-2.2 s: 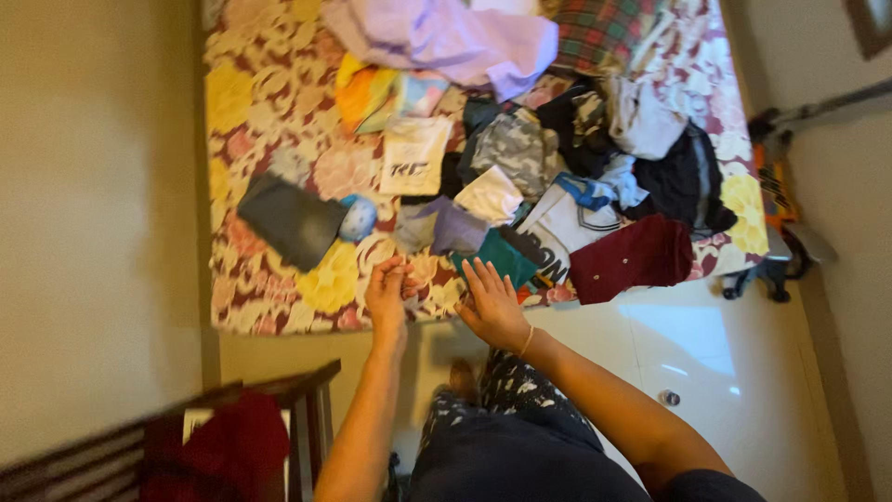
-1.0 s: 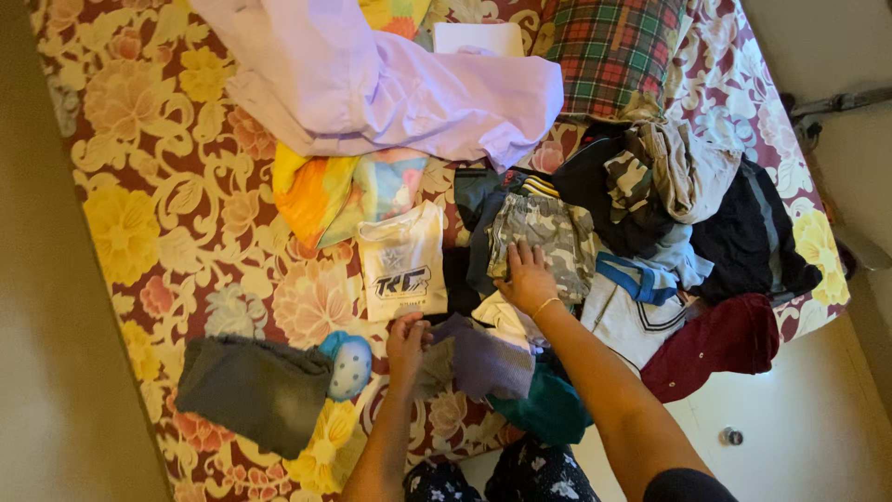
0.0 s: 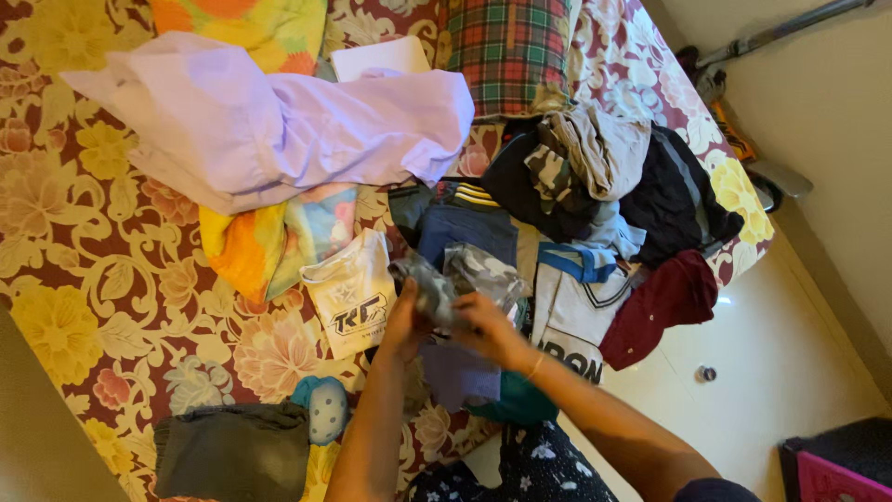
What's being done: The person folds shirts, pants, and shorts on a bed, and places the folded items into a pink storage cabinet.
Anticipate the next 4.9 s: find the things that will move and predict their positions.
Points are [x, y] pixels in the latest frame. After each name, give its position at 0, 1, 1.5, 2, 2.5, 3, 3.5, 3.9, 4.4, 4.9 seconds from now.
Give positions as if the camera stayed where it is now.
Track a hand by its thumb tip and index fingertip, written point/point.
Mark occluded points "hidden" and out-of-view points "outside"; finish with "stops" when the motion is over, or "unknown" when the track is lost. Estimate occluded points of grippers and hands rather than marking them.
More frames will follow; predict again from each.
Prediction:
camouflage shorts: [463, 286] [403, 294] [384, 257] [328, 329] [230, 320] [218, 331] stops
dark blue shorts: [467, 231] [467, 231] [467, 231] [467, 231] [467, 231] [467, 231] [456, 224] [363, 236] [335, 292] [294, 325]
left hand: [408, 282]/[430, 279] [370, 349]/[367, 337] [353, 268]/[306, 242] [263, 343]/[263, 321] [188, 339]/[164, 332] [274, 332]/[237, 331] [400, 294]/[392, 281] [313, 260]/[351, 235] [351, 291]/[341, 272] [264, 348]/[240, 331]
right hand: [462, 341]/[460, 325] [465, 225]/[445, 226] [399, 232]/[378, 239] [326, 286]/[305, 312] [382, 252]/[379, 242] [443, 313]/[418, 279] [442, 260]/[443, 244] [425, 298]/[414, 296] [408, 331]/[390, 317] [356, 278]/[341, 288]

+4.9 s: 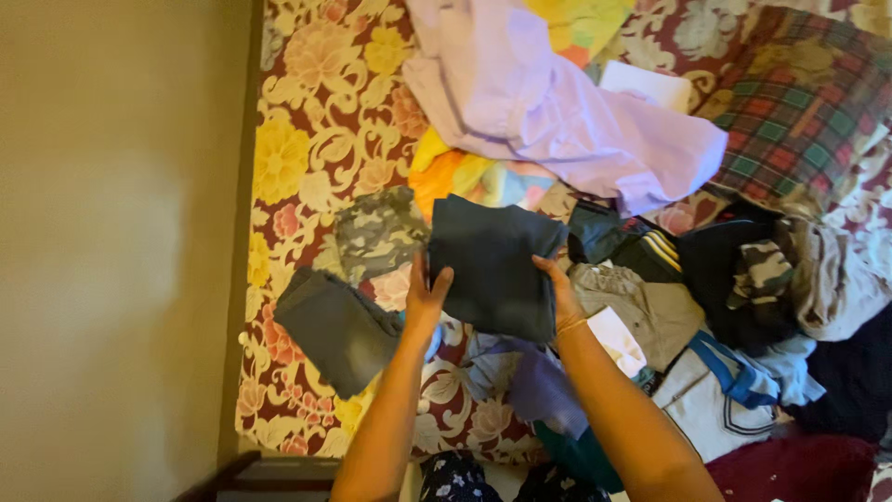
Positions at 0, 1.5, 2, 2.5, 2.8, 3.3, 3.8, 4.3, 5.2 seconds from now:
dark blue shorts: [495, 268] [373, 235] stops
khaki shorts: [644, 307] [644, 307] [652, 296] [740, 251] hidden outside [656, 427] [593, 365] [337, 195]
left hand: [448, 271]/[430, 246] [488, 276]/[486, 263] [568, 309]/[543, 290] [609, 246]/[612, 229] [740, 149]/[758, 83] outside [560, 240]/[517, 182] [498, 302]/[485, 262] [319, 215]/[313, 199]
right hand: [537, 259]/[515, 259] [640, 298]/[644, 291] [622, 330]/[649, 315] [705, 279]/[704, 272] [781, 273]/[757, 252] [788, 257]/[727, 224] [654, 260]/[605, 241] [622, 251]/[565, 228] [414, 207]/[421, 176]

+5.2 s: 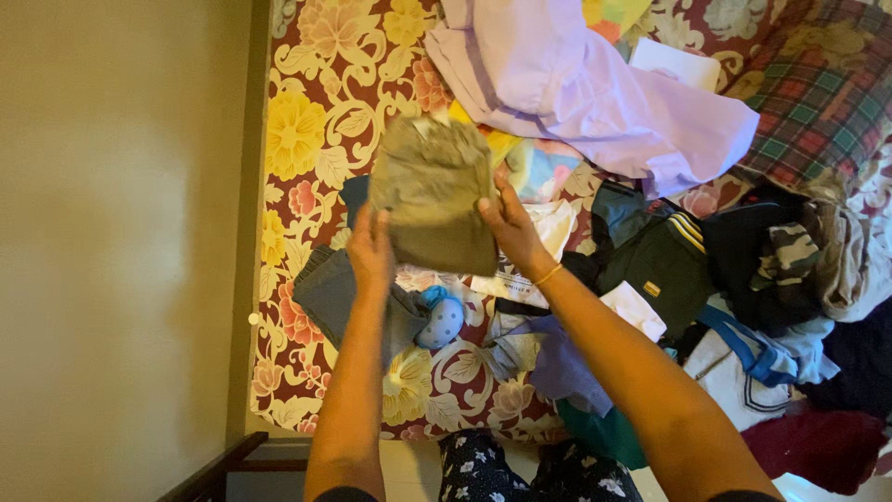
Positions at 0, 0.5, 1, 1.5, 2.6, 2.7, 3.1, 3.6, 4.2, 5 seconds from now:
khaki shorts: [435, 195] [387, 210] [398, 204] [399, 235] [399, 235] [399, 235] [399, 235] [399, 235] [399, 235] hidden
dark green shorts with yellow stripes: [661, 272] [661, 272] [661, 272] [645, 284] [641, 256] [626, 257] [584, 255] [630, 257] [541, 272] [382, 236]
left hand: [384, 212]/[374, 195] [360, 237]/[344, 220] [409, 217]/[385, 196] [553, 276]/[550, 254] [615, 267]/[652, 250] [612, 273]/[662, 254] [579, 252]/[601, 231] [633, 239]/[612, 201] [505, 266]/[502, 253] [367, 259]/[330, 247]
right hand: [481, 204]/[486, 172] [495, 273]/[509, 244] [562, 297]/[581, 274] [665, 319]/[698, 319] [631, 348]/[661, 300] [635, 336]/[707, 265] [616, 295]/[626, 257] [664, 291]/[630, 264] [584, 254]/[550, 252] [582, 312]/[569, 308]

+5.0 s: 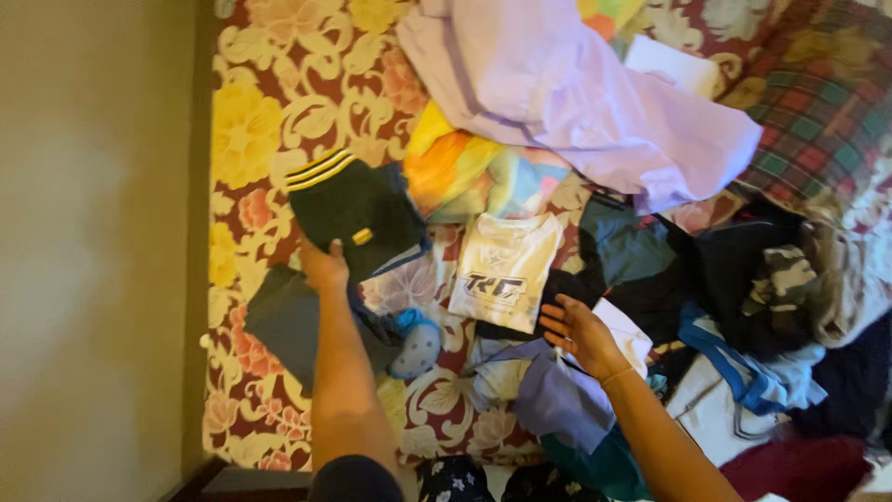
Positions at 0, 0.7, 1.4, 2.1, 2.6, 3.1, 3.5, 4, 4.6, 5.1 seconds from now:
dark green shorts with yellow stripes: [355, 216] [385, 220] stops
white T-shirt with black logo: [505, 271] [505, 271] [514, 257] [505, 191] [468, 224] [517, 235] stops
black shirt: [560, 296] [560, 296] [560, 296] [560, 296] [560, 296] [653, 297] outside outside outside outside
left hand: [339, 241]/[297, 228] [459, 269]/[442, 251] [478, 273]/[466, 261] [458, 222]/[457, 200] [456, 289]/[446, 266] [555, 296]/[557, 263] outside [811, 277]/[797, 247] unknown
right hand: [571, 300]/[557, 294] [583, 308]/[572, 301] [573, 311]/[566, 303] [585, 314]/[589, 301] [632, 309]/[657, 316] [727, 307]/[709, 280] outside unknown

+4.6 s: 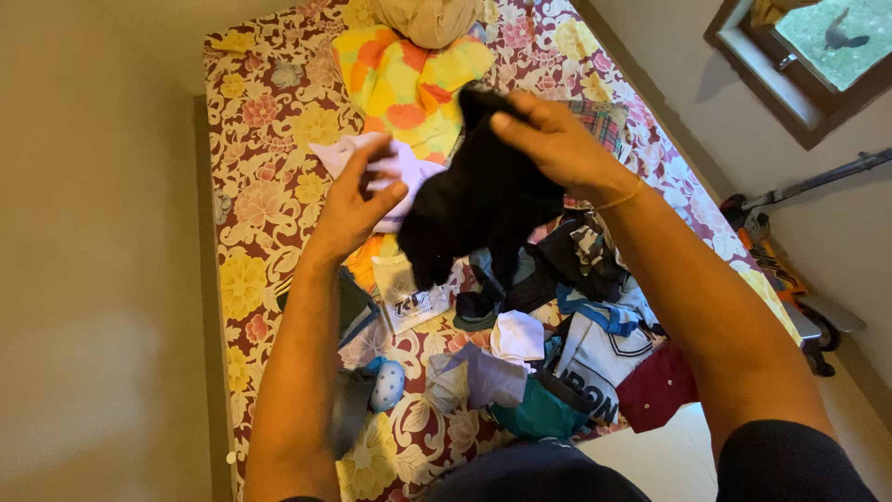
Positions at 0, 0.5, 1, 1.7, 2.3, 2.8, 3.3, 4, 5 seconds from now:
black shirt: [481, 195] [486, 255] [449, 239] [466, 271] [476, 264] [491, 176] [488, 308] [500, 392] [513, 400]
left hand: [404, 189]/[390, 141] [433, 231]/[431, 218] [352, 217]/[350, 207] [419, 269]/[417, 245] [446, 288]/[448, 284] [333, 256]/[327, 243] [408, 379]/[415, 360] [423, 447]/[421, 440] [419, 428]/[416, 419]
right hand: [496, 127]/[482, 122] [503, 167]/[492, 156] [541, 161]/[521, 152] [462, 189]/[432, 210] [491, 183]/[463, 201] [618, 36]/[595, 40] [620, 297]/[622, 304] [557, 330]/[582, 344] [619, 363]/[618, 354]

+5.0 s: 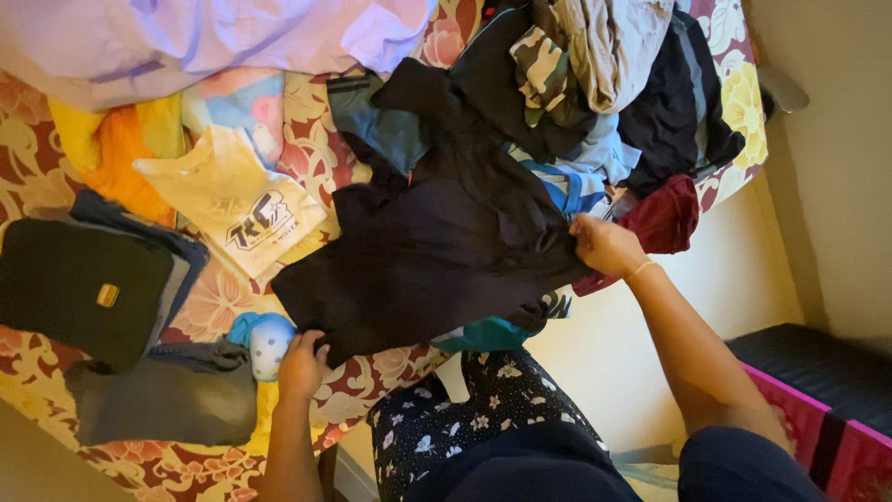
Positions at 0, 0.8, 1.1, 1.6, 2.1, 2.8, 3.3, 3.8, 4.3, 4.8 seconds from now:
black shirt: [435, 258] [421, 257] [428, 250] [428, 250] [428, 250] [423, 245] [429, 278] [414, 283] [428, 283] [424, 288]
left hand: [328, 345]/[321, 333] [334, 318]/[332, 307] [340, 280]/[385, 271] [368, 312]/[374, 313] [313, 264]/[294, 246] [293, 287]/[288, 270] [347, 311]/[344, 294] [464, 219]/[475, 196] [401, 264]/[385, 252] [355, 305]/[344, 288]
right hand: [576, 240]/[576, 227] [483, 172]/[493, 165] [448, 315]/[433, 286] [533, 275]/[533, 237] [454, 165]/[458, 139] [490, 130]/[495, 129] [519, 237]/[517, 217] [524, 254]/[512, 232] [516, 259]/[518, 243] [497, 232]/[510, 225]

